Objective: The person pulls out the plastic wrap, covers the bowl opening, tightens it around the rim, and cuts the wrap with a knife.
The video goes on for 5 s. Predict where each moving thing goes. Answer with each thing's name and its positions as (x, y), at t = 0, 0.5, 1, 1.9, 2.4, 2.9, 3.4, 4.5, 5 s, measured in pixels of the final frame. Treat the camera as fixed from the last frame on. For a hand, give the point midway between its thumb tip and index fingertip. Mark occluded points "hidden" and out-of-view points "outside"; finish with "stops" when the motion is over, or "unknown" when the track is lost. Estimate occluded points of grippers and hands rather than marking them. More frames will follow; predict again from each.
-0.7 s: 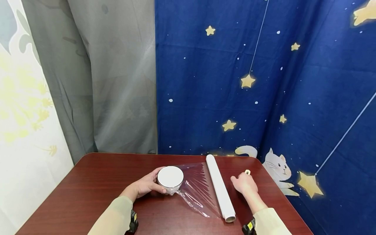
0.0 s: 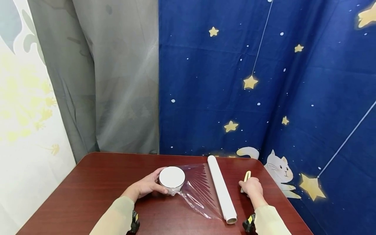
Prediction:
pale yellow utility knife: (246, 180) (245, 170) (242, 165) (240, 164) (242, 164) (242, 163) (242, 163) (229, 162) (224, 161)
white bowl: (172, 180) (172, 180) (172, 179) (170, 178) (170, 178) (170, 174) (174, 174) (180, 162) (180, 162)
left hand: (165, 180) (165, 180) (165, 180) (165, 179) (165, 179) (164, 180) (164, 179) (196, 157) unknown
right hand: (242, 186) (238, 175) (236, 168) (235, 167) (235, 168) (237, 169) (237, 169) (224, 167) (220, 166)

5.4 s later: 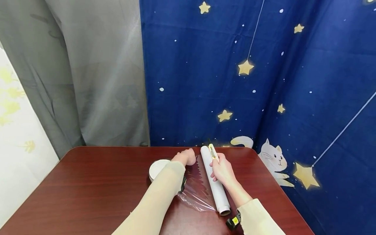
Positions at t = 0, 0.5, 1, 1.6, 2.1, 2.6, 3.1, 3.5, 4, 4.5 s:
pale yellow utility knife: (214, 155) (212, 155) (209, 160) (206, 162) (202, 161) (199, 160) (198, 160) (199, 158) (201, 159) (201, 155)
right hand: (210, 158) (210, 157) (205, 159) (202, 163) (200, 164) (197, 164) (196, 163) (198, 161) (198, 161) (199, 157)

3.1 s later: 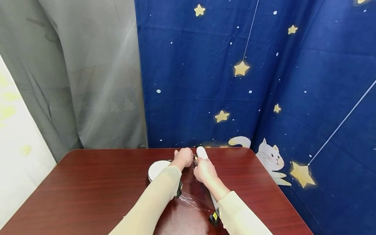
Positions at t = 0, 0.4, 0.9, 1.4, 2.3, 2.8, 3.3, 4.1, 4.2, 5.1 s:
pale yellow utility knife: (196, 161) (197, 159) (199, 160) (199, 156) (199, 161) (198, 162) (202, 166) (197, 157) (197, 157) (202, 162)
left hand: (189, 160) (188, 159) (185, 158) (186, 159) (184, 158) stops

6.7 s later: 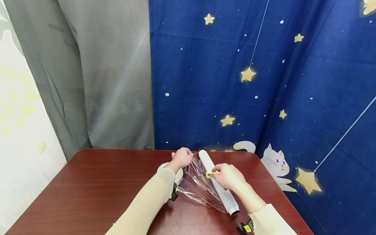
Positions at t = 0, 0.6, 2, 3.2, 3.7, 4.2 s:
pale yellow utility knife: (214, 174) (217, 181) (227, 203) (230, 205) (228, 199) (228, 195)
left hand: (189, 157) (188, 156) (187, 152) (185, 150) (175, 149) (164, 157)
right hand: (211, 175) (214, 181) (227, 200) (230, 201) (229, 198) (229, 195)

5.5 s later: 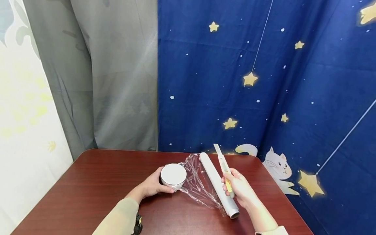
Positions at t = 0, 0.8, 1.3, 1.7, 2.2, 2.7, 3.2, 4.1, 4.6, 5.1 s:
pale yellow utility knife: (226, 174) (228, 169) (230, 169) (231, 169) (232, 170) (238, 168) (244, 172) (244, 175) stops
right hand: (219, 173) (223, 170) (224, 168) (224, 168) (226, 169) (235, 168) (242, 173) (233, 164) (198, 167) (187, 170)

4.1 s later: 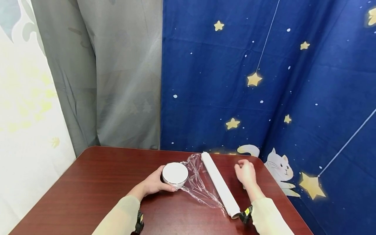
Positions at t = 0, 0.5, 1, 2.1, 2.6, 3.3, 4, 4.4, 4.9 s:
clear plastic wrap sheet: (200, 183) (200, 183) (197, 184) (194, 181) (192, 181) (191, 178) (190, 185) stops
right hand: (235, 165) (199, 167) (189, 169) (200, 197) (193, 186) (187, 179) (185, 185) (189, 185) (187, 180)

